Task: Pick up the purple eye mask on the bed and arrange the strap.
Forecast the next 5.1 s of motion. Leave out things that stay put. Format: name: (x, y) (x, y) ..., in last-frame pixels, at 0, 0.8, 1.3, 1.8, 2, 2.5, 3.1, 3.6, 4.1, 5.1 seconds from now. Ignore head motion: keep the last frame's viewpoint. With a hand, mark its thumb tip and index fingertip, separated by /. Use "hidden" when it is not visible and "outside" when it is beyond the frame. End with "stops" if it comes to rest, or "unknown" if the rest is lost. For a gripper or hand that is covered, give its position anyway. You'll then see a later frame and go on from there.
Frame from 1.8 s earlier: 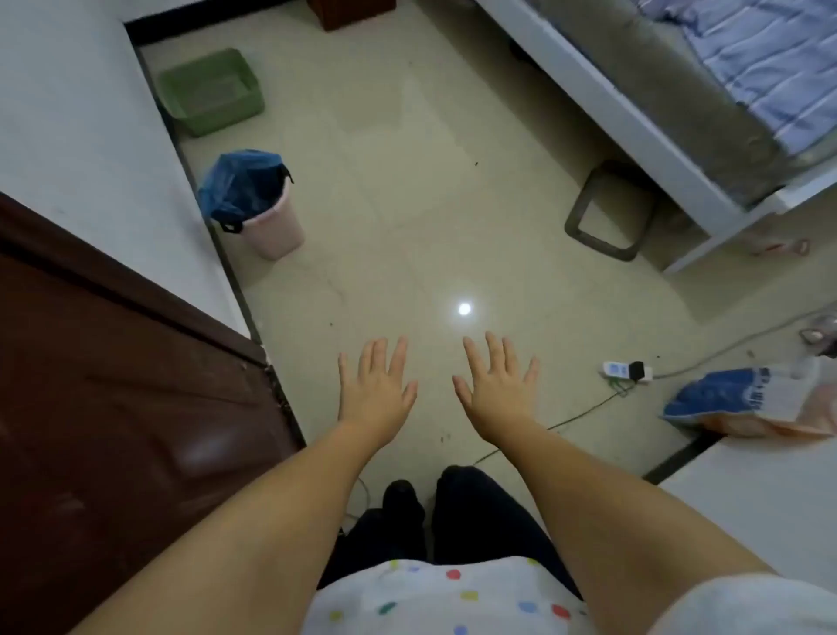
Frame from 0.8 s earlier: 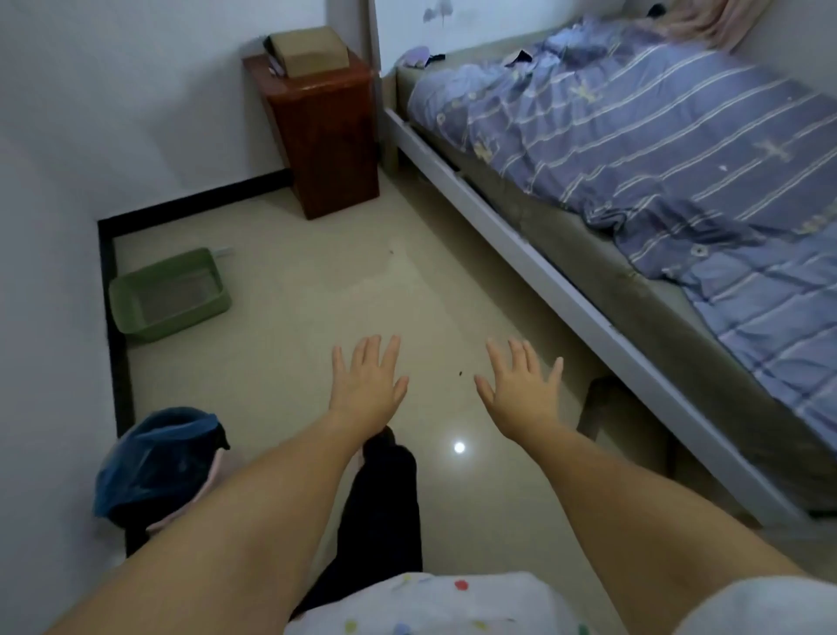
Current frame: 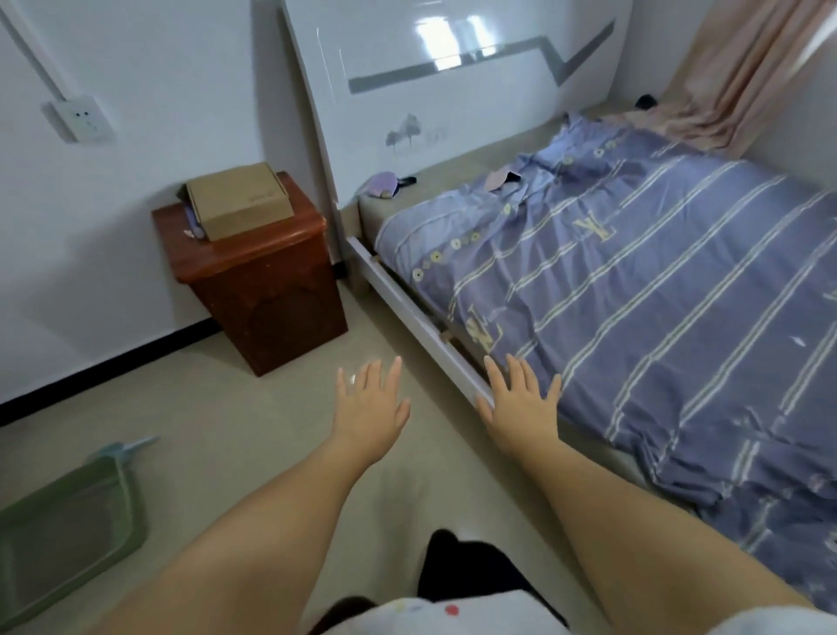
purple eye mask: (382, 185) (382, 185) (386, 188) (401, 184) (395, 170) (363, 146) (391, 70) (413, 46) (418, 54) (435, 107)
left hand: (406, 395)/(395, 352) (380, 199)/(383, 187) (387, 195)/(372, 189) (395, 192)/(391, 192) (388, 169)/(381, 168) (358, 143)/(359, 133) (370, 48)/(387, 56) (391, 66)/(391, 74) (389, 122)/(407, 123) (426, 94)/(441, 94)
right hand: (480, 391)/(491, 355) (424, 201)/(429, 192) (414, 223)/(417, 221) (415, 221)/(417, 219) (421, 179)/(416, 182) (369, 128)/(361, 119) (391, 58)/(387, 66) (420, 41)/(417, 40) (422, 39)/(419, 32) (402, 105)/(393, 106)

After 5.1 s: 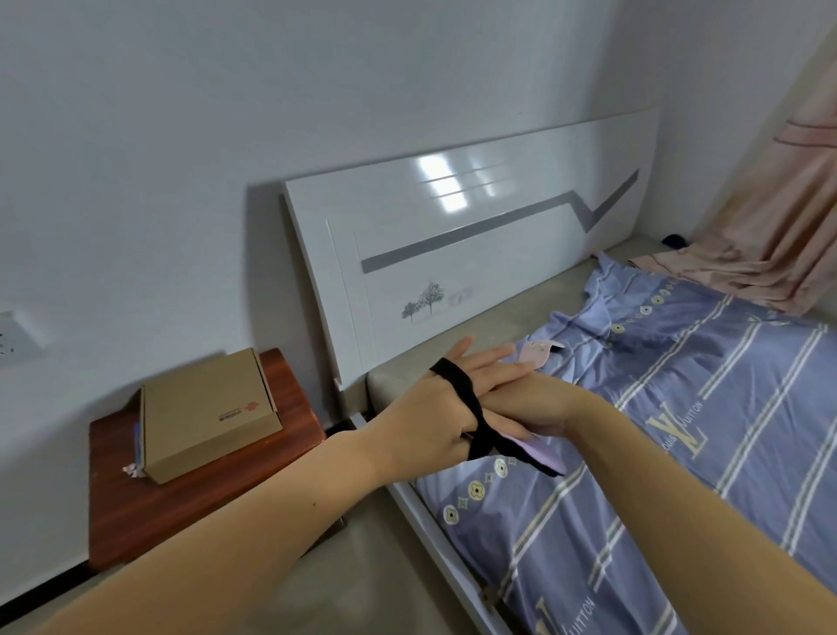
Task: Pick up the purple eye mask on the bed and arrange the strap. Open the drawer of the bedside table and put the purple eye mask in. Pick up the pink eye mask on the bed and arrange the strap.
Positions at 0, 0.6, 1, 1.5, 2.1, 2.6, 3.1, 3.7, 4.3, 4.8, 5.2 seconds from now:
purple eye mask: (534, 454) (475, 402) (404, 431) (278, 500) (265, 540) (296, 485) (315, 544) (222, 552) (195, 551) hidden hidden
wooden bedside table drawer: hidden hidden hidden (233, 512) (233, 512) (242, 511) (256, 537) (283, 537) stops
left hand: (517, 433)/(539, 427) (447, 379)/(481, 380) (333, 444)/(383, 430) (257, 519)/(270, 529) (204, 564)/(204, 547) (166, 557)/(139, 553) outside/(141, 623) (207, 565)/(206, 563) (191, 568)/(172, 562) (337, 405)/(332, 383) (480, 377)/(472, 365)
right hand: (461, 405)/(446, 409) (493, 373)/(468, 376) (412, 404)/(397, 412) (275, 466)/(288, 500) (269, 517)/(278, 540) (299, 474)/(303, 465) (321, 532)/(323, 537) (225, 534)/(223, 545) (248, 521)/(262, 504) (412, 418)/(426, 404) (548, 397)/(556, 389)

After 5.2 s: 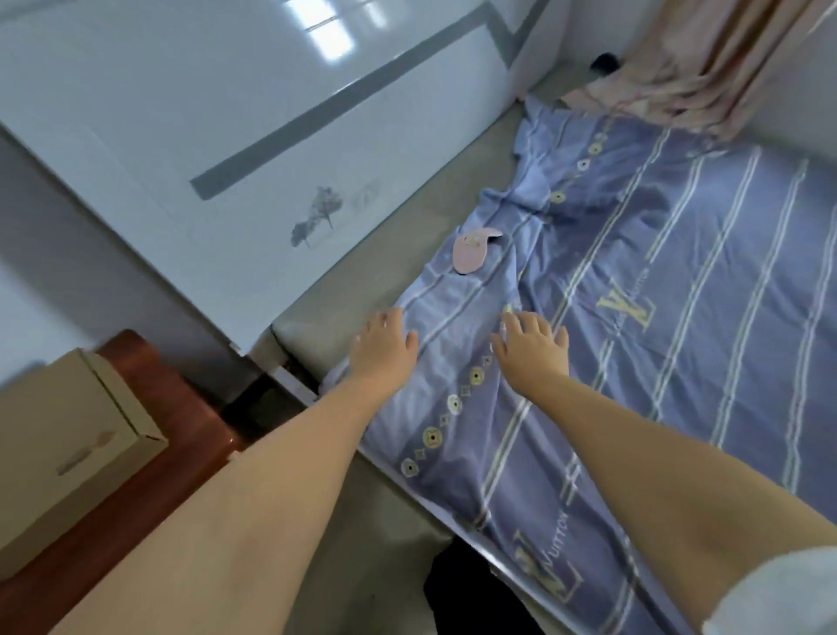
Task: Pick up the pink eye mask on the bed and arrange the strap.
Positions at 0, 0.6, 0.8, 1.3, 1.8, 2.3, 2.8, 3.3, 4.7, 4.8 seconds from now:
pink eye mask: (473, 249) (473, 249) (474, 246) (490, 255) (467, 273) (241, 412) outside outside outside outside
left hand: (410, 330)/(396, 311) (461, 262)/(451, 262) (466, 240)/(447, 249) (476, 249)/(477, 247) (459, 280)/(444, 247) (242, 475)/(285, 443) outside unknown
right hand: (501, 333)/(507, 316) (499, 305)/(507, 294) (495, 314)/(504, 302) (518, 280)/(506, 293) (465, 265)/(463, 271) (245, 366)/(223, 365) outside outside outside outside

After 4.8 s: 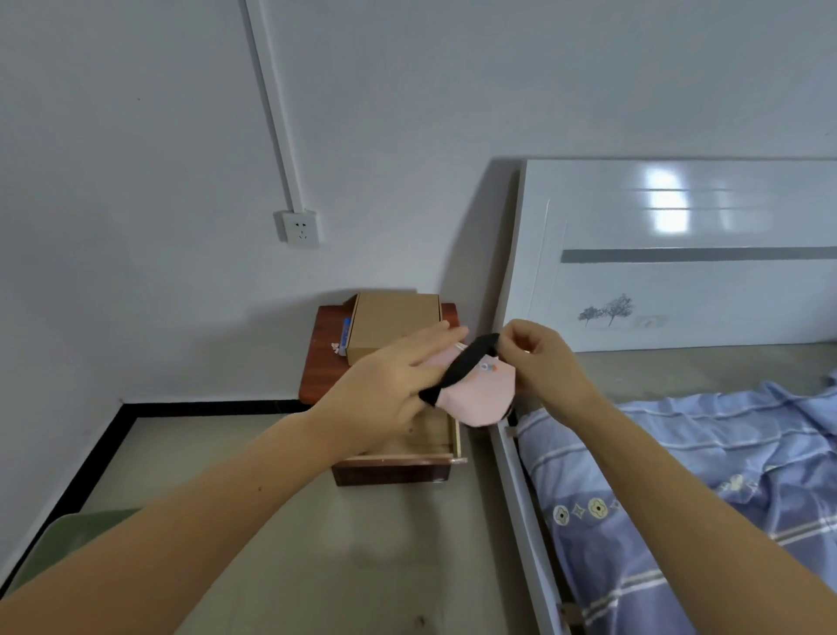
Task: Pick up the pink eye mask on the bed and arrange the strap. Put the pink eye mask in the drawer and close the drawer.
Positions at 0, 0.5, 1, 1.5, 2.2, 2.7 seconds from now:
pink eye mask: (473, 385) (421, 368) (408, 442) (407, 431) (403, 430) hidden
wooden bedside table drawer: (418, 439) (418, 439) (418, 439) (418, 439) (388, 441) (386, 407)
left hand: (432, 376)/(467, 353) (378, 362)/(394, 342) (384, 449)/(388, 446) (385, 432)/(386, 434) (343, 469)/(347, 459) (346, 415)/(351, 415)
right hand: (492, 336)/(495, 356) (438, 358)/(429, 360) (428, 445)/(425, 453) (421, 434)/(420, 437) (429, 455)/(427, 464) (430, 418)/(427, 405)

